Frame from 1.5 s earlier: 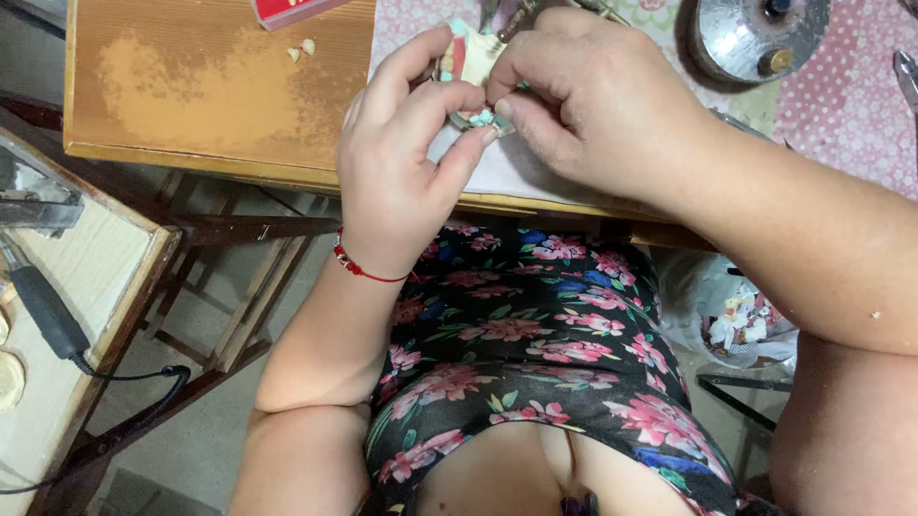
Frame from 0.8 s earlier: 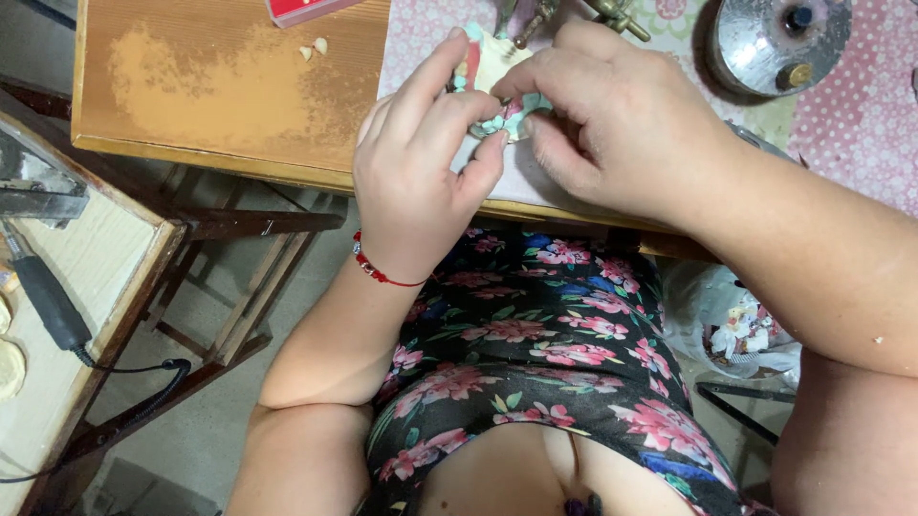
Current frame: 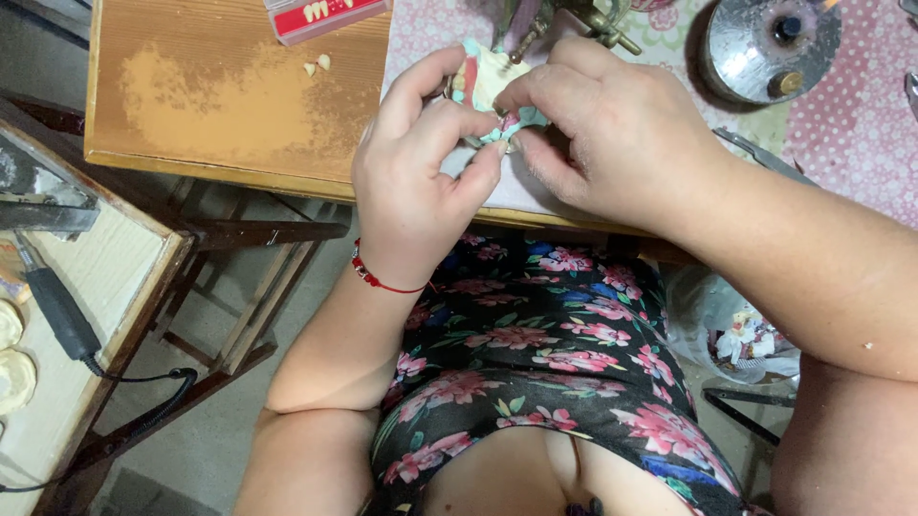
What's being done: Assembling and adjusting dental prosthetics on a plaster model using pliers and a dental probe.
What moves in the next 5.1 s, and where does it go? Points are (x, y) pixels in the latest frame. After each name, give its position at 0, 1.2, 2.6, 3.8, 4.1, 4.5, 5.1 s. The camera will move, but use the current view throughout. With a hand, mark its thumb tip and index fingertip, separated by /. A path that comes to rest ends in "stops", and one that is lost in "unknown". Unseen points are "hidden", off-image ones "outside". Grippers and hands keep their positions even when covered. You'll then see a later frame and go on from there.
small bent wire clasp: (502, 123) (606, 332) (665, 407) (697, 370) (697, 368) (732, 387) hidden
wooden drawer: (671, 252) (847, 287) (761, 265) stops
red and black wire cutters: hidden hidden (784, 316) (705, 352) (706, 350) (713, 360) (759, 301)
left hand: (488, 142)/(488, 132) (600, 335)/(587, 334) (654, 416)/(644, 410) (677, 380)/(687, 378) (677, 379)/(686, 374) (697, 390)/(711, 396) (645, 333)/(626, 327)
right hand: (525, 136)/(510, 103) (660, 318)/(655, 325) (812, 365)/(837, 362) (716, 412)/(688, 354) (714, 409)/(696, 369) (671, 383)/(669, 343) (753, 364)/(798, 298)

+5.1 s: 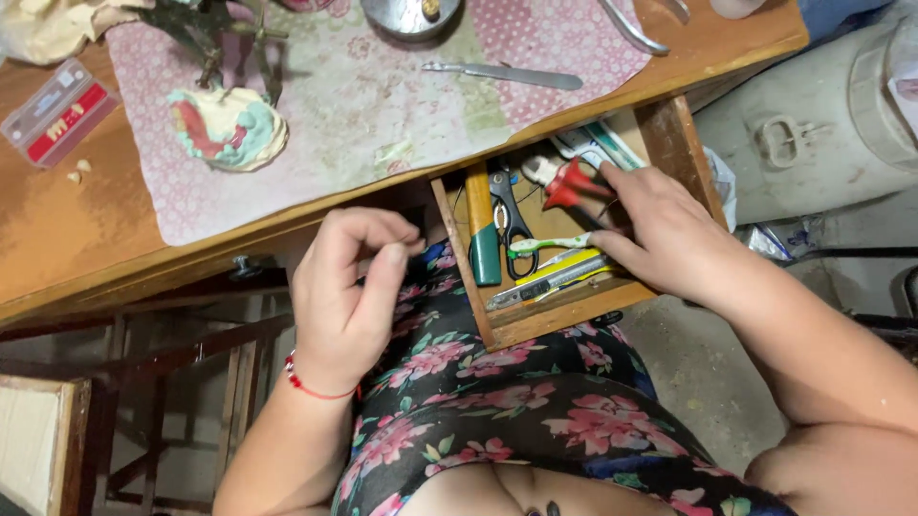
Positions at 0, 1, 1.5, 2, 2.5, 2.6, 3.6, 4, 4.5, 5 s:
small bent wire clasp: hidden (383, 257) (347, 252) (329, 285) (328, 292) (333, 293) (344, 289) (365, 319) (390, 337) (392, 337)
steel pliers: (638, 22) (624, 5) (416, 246) (381, 274) (386, 277) (389, 277) (393, 286) (401, 315) (428, 337) (432, 343)
left hand: (395, 243)/(394, 249) (377, 271)/(371, 269) (344, 274)/(338, 267) (319, 296)/(326, 292) (319, 303)/(324, 298) (323, 304)/(327, 298) (338, 291)/(337, 289) (365, 320)/(370, 303) (396, 340)/(390, 326) (395, 340)/(392, 328)
right hand: (594, 238)/(599, 167) (646, 55)/(655, 31) (429, 255)/(388, 260) (366, 271)/(363, 276) (376, 270)/(376, 281) (378, 269)/(376, 283) (383, 286)/(392, 307) (410, 336)/(439, 335) (471, 361)/(465, 357) (466, 360)/(474, 346)

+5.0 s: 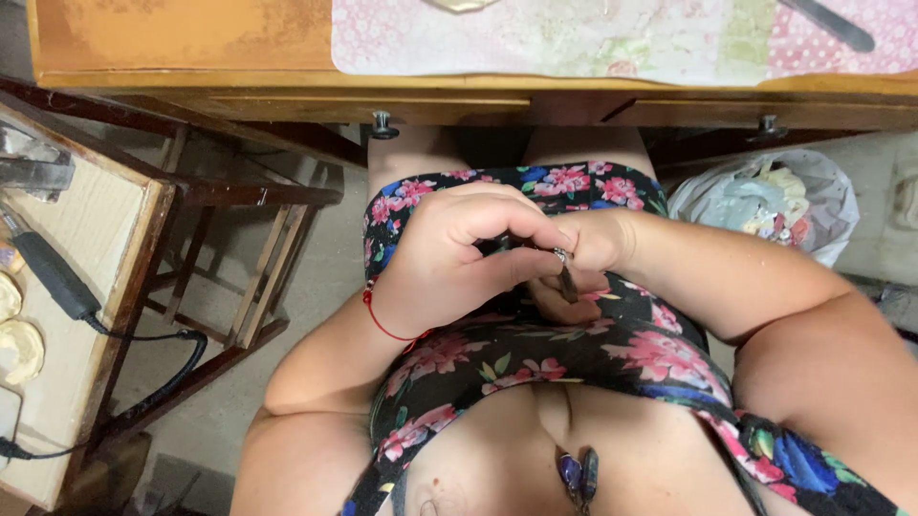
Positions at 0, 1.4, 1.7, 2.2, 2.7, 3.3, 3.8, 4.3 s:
small bent wire clasp: (559, 255) (530, 58) outside outside outside outside outside outside
steel pliers: (567, 275) outside outside stops
flat steel scalpel: (826, 19) (826, 19) outside outside outside outside outside hidden
left hand: (563, 260)/(563, 246) (519, 63)/(513, 70) outside/(469, 0) outside outside outside outside outside
right hand: (582, 304)/(591, 292) outside outside outside outside outside outside outside

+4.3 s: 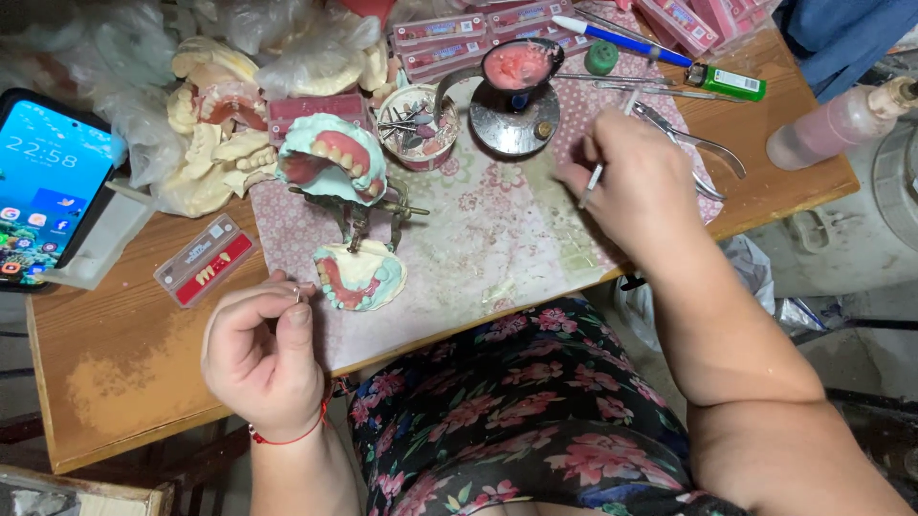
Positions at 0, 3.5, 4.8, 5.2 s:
small bent wire clasp: (297, 294) (286, 284) (337, 385) (331, 388)
thin double-ended dental probe: (605, 161) (624, 167) stops
left hand: (297, 301)/(291, 305) (282, 294)/(280, 298) (330, 397)/(341, 399) (330, 399)/(333, 404)

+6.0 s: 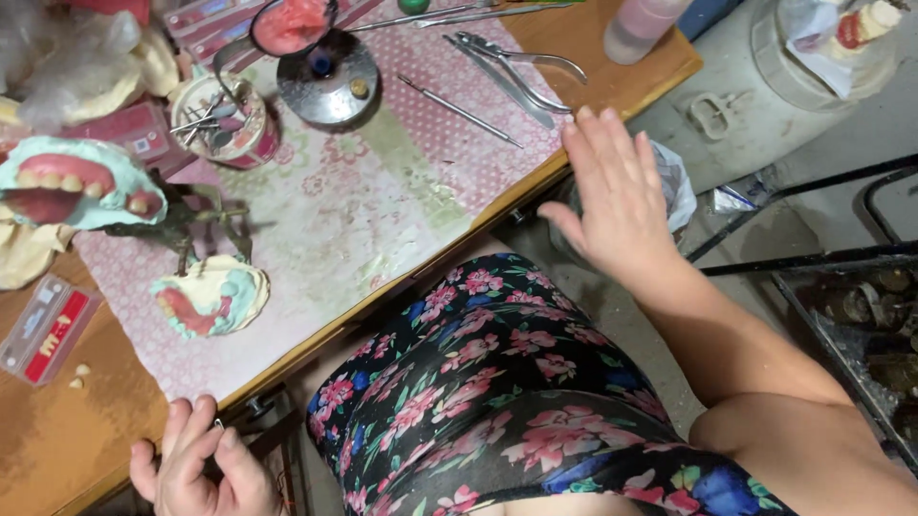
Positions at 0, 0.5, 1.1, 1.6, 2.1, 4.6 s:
small bent wire clasp: (218, 423) (213, 426) (181, 432) (26, 390) hidden (89, 366)
left hand: (220, 429)/(218, 438) (217, 430)/(220, 440) (181, 435)/(187, 440) (26, 399)/(20, 402) (125, 388)/(142, 378) (83, 380)/(83, 381)
right hand: (539, 213)/(574, 125) (727, 97)/(729, 93) (594, 102)/(592, 84) (392, 149)/(396, 116) (272, 300)/(250, 289) unknown

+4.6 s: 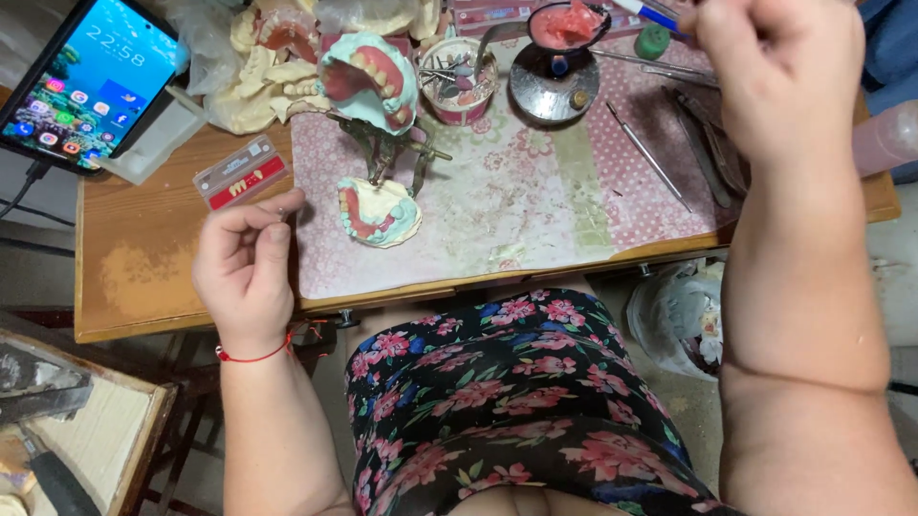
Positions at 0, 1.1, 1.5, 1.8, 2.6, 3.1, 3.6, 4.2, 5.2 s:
small bent wire clasp: (283, 214) (193, 216) (198, 215) (200, 219) (235, 218) (253, 224) stops
thin double-ended dental probe: (647, 155) (622, 154) (630, 161) (630, 155) (634, 134) (636, 139) (642, 147) (662, 109) (622, 124)
left hand: (275, 222)/(272, 223) (191, 227)/(185, 228) (196, 226)/(191, 226) (198, 229)/(191, 229) (235, 223)/(226, 228) (250, 226)/(239, 231) stops

